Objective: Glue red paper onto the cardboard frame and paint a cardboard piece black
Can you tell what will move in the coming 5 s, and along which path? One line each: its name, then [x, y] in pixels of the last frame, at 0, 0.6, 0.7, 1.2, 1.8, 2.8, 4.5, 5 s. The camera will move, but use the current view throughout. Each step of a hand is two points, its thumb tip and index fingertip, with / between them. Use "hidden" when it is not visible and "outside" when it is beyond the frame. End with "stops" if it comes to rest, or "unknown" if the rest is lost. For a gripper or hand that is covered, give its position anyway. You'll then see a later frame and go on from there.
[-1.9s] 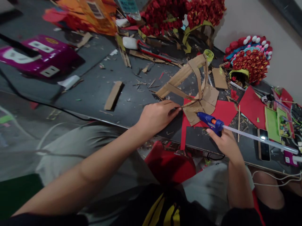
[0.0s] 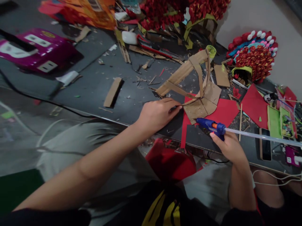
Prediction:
blue hot glue gun: [212, 126] [210, 127] [211, 127] [214, 129] [232, 123] [228, 87] hidden [220, 82]
cardboard frame: [193, 83] [193, 82] [193, 82] [193, 83] [194, 83] outside [191, 63] [190, 75]
left hand: [179, 107]/[178, 107] [179, 107]/[178, 106] [179, 107]/[178, 106] [179, 106]/[178, 106] [178, 106]/[178, 105] [147, 68]/[150, 61] [173, 93]/[178, 91] [176, 101]/[180, 100]
right hand: [211, 134]/[208, 127] [210, 134]/[208, 130] [211, 134]/[209, 130] [214, 135]/[212, 129] [230, 130]/[228, 129] [228, 96]/[231, 88] unknown

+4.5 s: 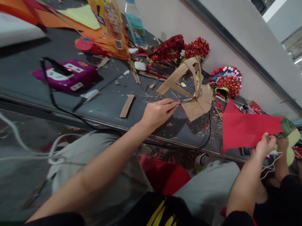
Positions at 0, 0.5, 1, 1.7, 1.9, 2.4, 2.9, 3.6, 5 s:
cardboard frame: [189, 87] [186, 93] [185, 95] stops
red paper sheet with narrow tail: hidden [205, 122] [201, 121] [200, 120] [200, 121] [199, 118] [199, 119] [197, 127] [197, 127]
thin wooden stick: [224, 124] [224, 124] [224, 124] [224, 124] [224, 124] [224, 124] [224, 124] [224, 124] [201, 138]
left hand: [176, 106]/[179, 104] [176, 112]/[178, 111] [174, 114]/[176, 112] [173, 114]/[175, 113] [173, 114]/[175, 113] [173, 115]/[175, 114] [173, 114]/[175, 115] [172, 114]/[176, 113] [176, 116]/[181, 112]

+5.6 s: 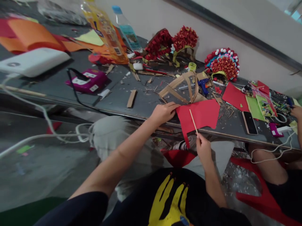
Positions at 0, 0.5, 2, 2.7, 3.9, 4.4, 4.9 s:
thin wooden stick: [194, 123] [190, 123] [196, 127] [194, 118] [202, 128] [197, 121] [190, 119]
right hand: [198, 137]/[195, 133] [194, 139]/[192, 133] [201, 142]/[200, 142] [201, 132]/[201, 133] [210, 142]/[211, 144] [206, 137]/[204, 129] [195, 137]/[194, 127]

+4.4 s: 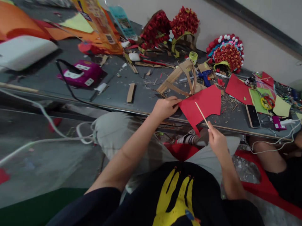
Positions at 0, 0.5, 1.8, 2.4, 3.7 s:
thin wooden stick: [202, 116] [195, 114] [186, 114] [195, 109] [197, 114]
left hand: [177, 104]/[181, 101] [176, 104]/[181, 101] [175, 105]/[181, 102] [176, 104]/[181, 101] [166, 97]/[185, 89]
right hand: [210, 131]/[208, 123] [198, 131]/[197, 121] [193, 131]/[190, 121] [201, 126]/[201, 117] [200, 125]/[198, 118]

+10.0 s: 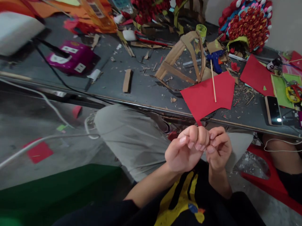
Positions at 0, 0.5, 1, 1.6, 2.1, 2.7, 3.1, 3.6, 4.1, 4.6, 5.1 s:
left hand: [190, 137]/[187, 150] [195, 139]/[188, 151] [199, 138]/[194, 154] [198, 140]/[192, 154] [196, 138]/[197, 152] [202, 149]/[207, 146] [201, 151]/[207, 149] [205, 163]/[214, 168] [199, 169]/[202, 168] [205, 174]/[210, 174] [204, 167]/[210, 165]
right hand: [208, 148]/[211, 146] [211, 151]/[213, 150] [206, 148]/[209, 138] [204, 148]/[202, 141] [208, 146]/[207, 142] [206, 151]/[214, 150] [205, 153]/[212, 154] [207, 154]/[213, 161] [212, 161]/[215, 169] [212, 162]/[218, 170] [213, 163]/[220, 170]

